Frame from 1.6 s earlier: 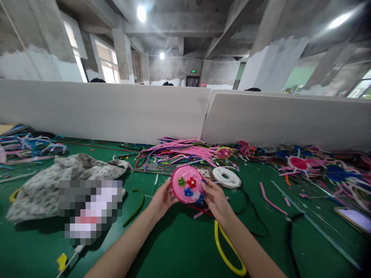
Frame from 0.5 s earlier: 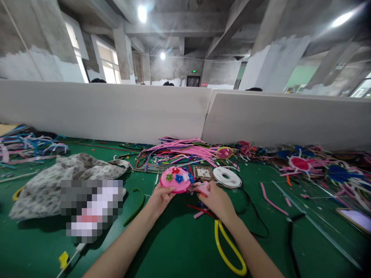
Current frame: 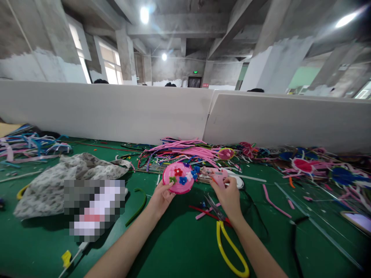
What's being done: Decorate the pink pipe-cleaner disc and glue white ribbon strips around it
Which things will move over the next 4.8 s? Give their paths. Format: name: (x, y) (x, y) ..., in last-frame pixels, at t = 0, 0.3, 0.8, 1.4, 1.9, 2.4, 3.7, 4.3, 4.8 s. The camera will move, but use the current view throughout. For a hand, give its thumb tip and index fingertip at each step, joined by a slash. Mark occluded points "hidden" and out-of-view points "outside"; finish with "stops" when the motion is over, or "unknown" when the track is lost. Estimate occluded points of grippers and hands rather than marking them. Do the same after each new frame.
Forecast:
pink pipe-cleaner disc with flowers: (179, 178) (172, 179) (171, 178) (171, 178) (168, 175) (180, 181) stops
pink hot glue gun: (216, 175) (216, 174) (205, 180) (205, 181) (207, 181) (206, 190) stops
left hand: (173, 183)/(171, 176) (172, 182)/(168, 174) (174, 182)/(168, 172) (174, 183)/(167, 170) (167, 178)/(163, 169) (172, 183)/(172, 175) (175, 183)/(175, 178) stops
right hand: (213, 180)/(224, 183) (212, 180)/(226, 183) (206, 189)/(214, 190) (207, 190)/(212, 191) (207, 187)/(216, 187) (202, 170)/(205, 170) (185, 183)/(184, 184) (192, 182)/(188, 177) (191, 190)/(183, 178)

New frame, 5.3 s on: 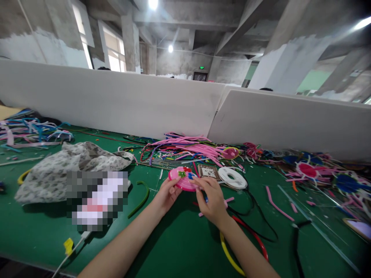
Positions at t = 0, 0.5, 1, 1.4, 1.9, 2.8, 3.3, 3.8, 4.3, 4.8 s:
pink pipe-cleaner disc with flowers: (184, 179) (183, 179) (177, 176) (185, 184) (194, 178) (205, 173) (184, 191) (190, 182) (197, 178) (191, 179)
left hand: (180, 178)/(180, 173) (182, 179)/(180, 173) (168, 173)/(168, 171) (175, 175)/(179, 176) (187, 183)/(182, 177) (170, 171)/(167, 170) (184, 184)/(185, 181) unknown
right hand: (199, 188)/(190, 176) (196, 185)/(192, 183) (218, 172)/(216, 169) (203, 177)/(198, 182) (207, 178)/(205, 177) (218, 176)/(215, 174) (202, 185)/(201, 185) (208, 179)/(205, 179) (211, 176)/(208, 174) (205, 178)/(202, 174)

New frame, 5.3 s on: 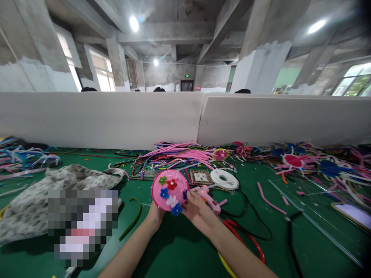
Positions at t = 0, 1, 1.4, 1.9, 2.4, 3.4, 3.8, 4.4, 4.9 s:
pink pipe-cleaner disc with flowers: (170, 191) (177, 189) (178, 195) (179, 196) (180, 195) (177, 192) (177, 196) stops
left hand: (162, 185)/(171, 183) (167, 186)/(167, 189) (169, 187)/(169, 191) (172, 191)/(172, 192) (178, 195)/(175, 188) (169, 194)/(167, 184) (167, 190)/(168, 183) (171, 190)/(170, 181) (168, 190)/(166, 181)
right hand: (187, 193)/(187, 193) (190, 187)/(188, 188) (189, 191)/(188, 192) (186, 194)/(184, 189) (181, 199)/(182, 188) (192, 187)/(190, 188) (185, 192)/(183, 189) (188, 190)/(185, 188) (191, 185)/(186, 183)

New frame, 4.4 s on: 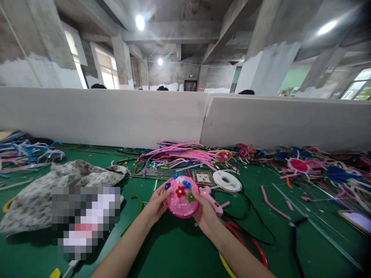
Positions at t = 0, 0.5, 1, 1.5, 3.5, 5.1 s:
pink pipe-cleaner disc with flowers: (183, 196) (181, 194) (203, 174) (223, 210) (169, 229) (169, 229)
left hand: (173, 189)/(172, 180) (170, 189)/(169, 180) (168, 185)/(168, 178) (178, 195)/(181, 182) unknown
right hand: (191, 190)/(188, 188) (194, 185)/(189, 182) (216, 177)/(217, 175) (232, 212)/(227, 203) (203, 195)/(195, 199) (193, 152)/(191, 153)

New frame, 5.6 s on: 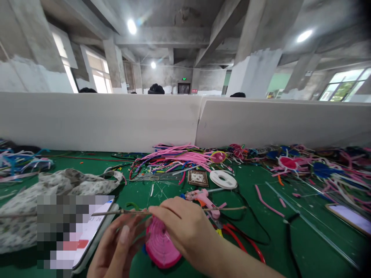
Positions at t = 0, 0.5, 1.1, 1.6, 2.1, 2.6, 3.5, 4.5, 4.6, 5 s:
scissors with red and yellow handles: (220, 227) (220, 227) (229, 233) (225, 235) (219, 239) (222, 235) (226, 227) hidden hidden (224, 241)
long thin brown stick: (125, 212) (136, 224) (127, 227) (126, 223) (139, 232) (145, 238) (156, 243) (174, 242) (174, 242) (164, 240)
left hand: (129, 226)/(130, 216) (121, 223)/(118, 220) (132, 219)/(128, 220) (139, 210)/(134, 217) (156, 218)/(153, 224) (161, 224)/(159, 232) (164, 228)/(161, 238) (175, 245)/(171, 250) (174, 245)/(170, 250) (160, 235)/(156, 249)

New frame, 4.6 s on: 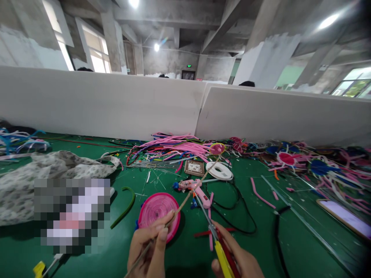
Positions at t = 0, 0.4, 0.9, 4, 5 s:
scissors with red and yellow handles: hidden (216, 227) (226, 235) (171, 175) (185, 203)
long thin brown stick: (167, 225) (156, 222) (139, 223) (109, 183) (121, 190)
left hand: (166, 228)/(161, 232) (152, 218)/(148, 230) (143, 217)/(140, 224) (126, 178)/(124, 179) (133, 182)/(132, 184)

